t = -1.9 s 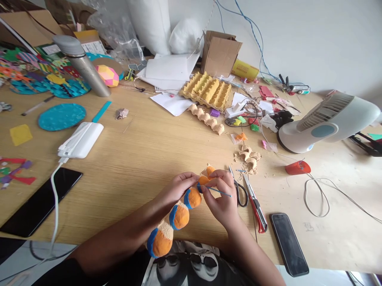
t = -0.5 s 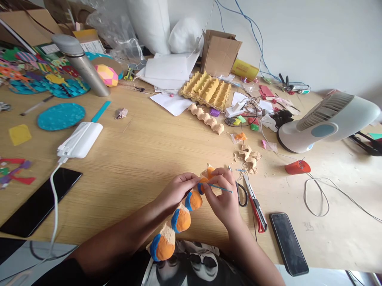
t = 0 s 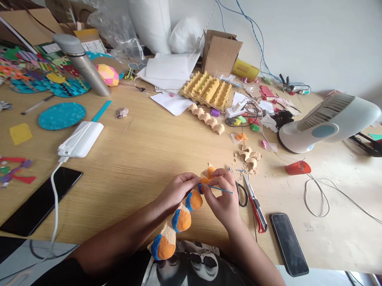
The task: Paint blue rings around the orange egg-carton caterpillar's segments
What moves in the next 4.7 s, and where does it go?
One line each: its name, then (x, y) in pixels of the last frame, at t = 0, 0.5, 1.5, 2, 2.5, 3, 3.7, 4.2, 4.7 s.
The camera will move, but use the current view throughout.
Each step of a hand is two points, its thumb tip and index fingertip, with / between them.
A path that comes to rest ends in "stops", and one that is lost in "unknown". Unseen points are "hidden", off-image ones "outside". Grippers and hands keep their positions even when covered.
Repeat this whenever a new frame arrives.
orange egg-carton caterpillar: (192, 203) (191, 203) (193, 195) (196, 195) (197, 195) (198, 196) (198, 196) (199, 197) (204, 195)
thin blue stick tool: (218, 188) (221, 188) (228, 185) (219, 187) (220, 187) stops
left hand: (203, 177)/(200, 184) (203, 177)/(200, 185) (197, 170)/(197, 175) (198, 170)/(201, 176) (198, 171)/(202, 177) (198, 171)/(203, 177) (200, 172)/(202, 178) (199, 172)/(201, 179) (195, 171)/(201, 175)
right hand: (206, 183)/(208, 187) (207, 183)/(210, 188) (220, 174)/(213, 176) (207, 182)/(206, 180) (209, 181)/(208, 180) (213, 178)/(208, 182) (212, 178)/(209, 181) (214, 177)/(208, 179) (211, 178)/(209, 178)

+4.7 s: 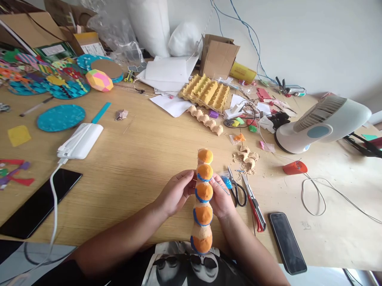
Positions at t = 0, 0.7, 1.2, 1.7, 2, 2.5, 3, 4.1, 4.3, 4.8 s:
orange egg-carton caterpillar: (204, 195) (204, 195) (203, 196) (201, 197) (206, 196) (206, 198) (207, 198) (194, 191) (194, 192) (194, 195)
thin blue stick tool: (221, 187) (220, 187) (220, 188) (220, 188) (221, 188) hidden hidden (237, 191) (230, 192) (224, 181)
left hand: (195, 171)/(201, 176) (198, 175)/(202, 176) (196, 174)/(199, 177) (195, 173)/(197, 179) (195, 172)/(201, 178) (200, 180)/(203, 179) (200, 181)/(203, 181) (195, 167)/(199, 180) (195, 167)/(198, 180) (197, 170)/(202, 182)
right hand: (211, 178)/(208, 178) (210, 178)/(208, 178) (209, 179)/(208, 178) (209, 179)/(207, 179) (211, 178)/(210, 178) (212, 179)/(212, 179) (212, 179)/(211, 180) (227, 175)/(219, 175) (218, 186)/(217, 186) (214, 180)/(214, 180)

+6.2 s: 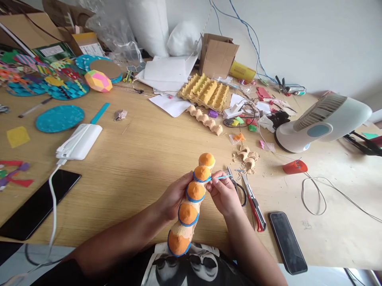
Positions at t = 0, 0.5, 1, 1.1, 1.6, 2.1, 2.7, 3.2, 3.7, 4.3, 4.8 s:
left hand: (198, 171)/(203, 180) (199, 180)/(205, 177) stops

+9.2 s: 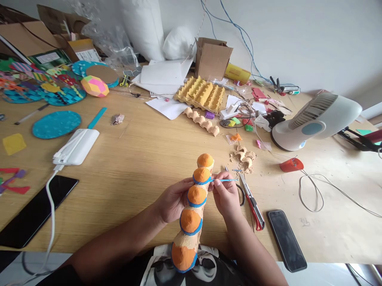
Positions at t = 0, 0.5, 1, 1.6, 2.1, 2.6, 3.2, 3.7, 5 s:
orange egg-carton caterpillar: (196, 199) (196, 200) (197, 200) (196, 200) (198, 196) (198, 193) (197, 190) (199, 195) (200, 198)
thin blue stick tool: (224, 180) (224, 180) (223, 181) (223, 181) (223, 182) (220, 180) (222, 180) (222, 183) (224, 190)
left hand: (197, 182)/(207, 174) (197, 182)/(207, 175) (198, 182)/(207, 176) (197, 182)/(205, 181) (196, 180)/(199, 178) (195, 177)/(197, 174) (194, 175)/(196, 172) (196, 178)/(197, 175) (197, 181)/(201, 178)
right hand: (215, 180)/(218, 181) (216, 179)/(218, 181) (216, 180)/(218, 182) (216, 180)/(218, 182) (215, 181)/(218, 183) (216, 180)/(216, 183) (216, 180)/(217, 179) (211, 183)/(211, 183) (212, 187)/(213, 189)

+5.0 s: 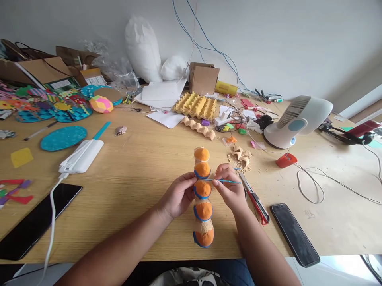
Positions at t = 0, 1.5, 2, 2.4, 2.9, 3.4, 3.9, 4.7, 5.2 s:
left hand: (198, 177)/(201, 174) (202, 179)/(204, 177) (203, 179)/(203, 177) (203, 180)/(204, 178) (204, 181)/(205, 179) (204, 182)/(206, 181) (200, 178)/(201, 177) (199, 177)/(205, 177) (199, 180)/(204, 178)

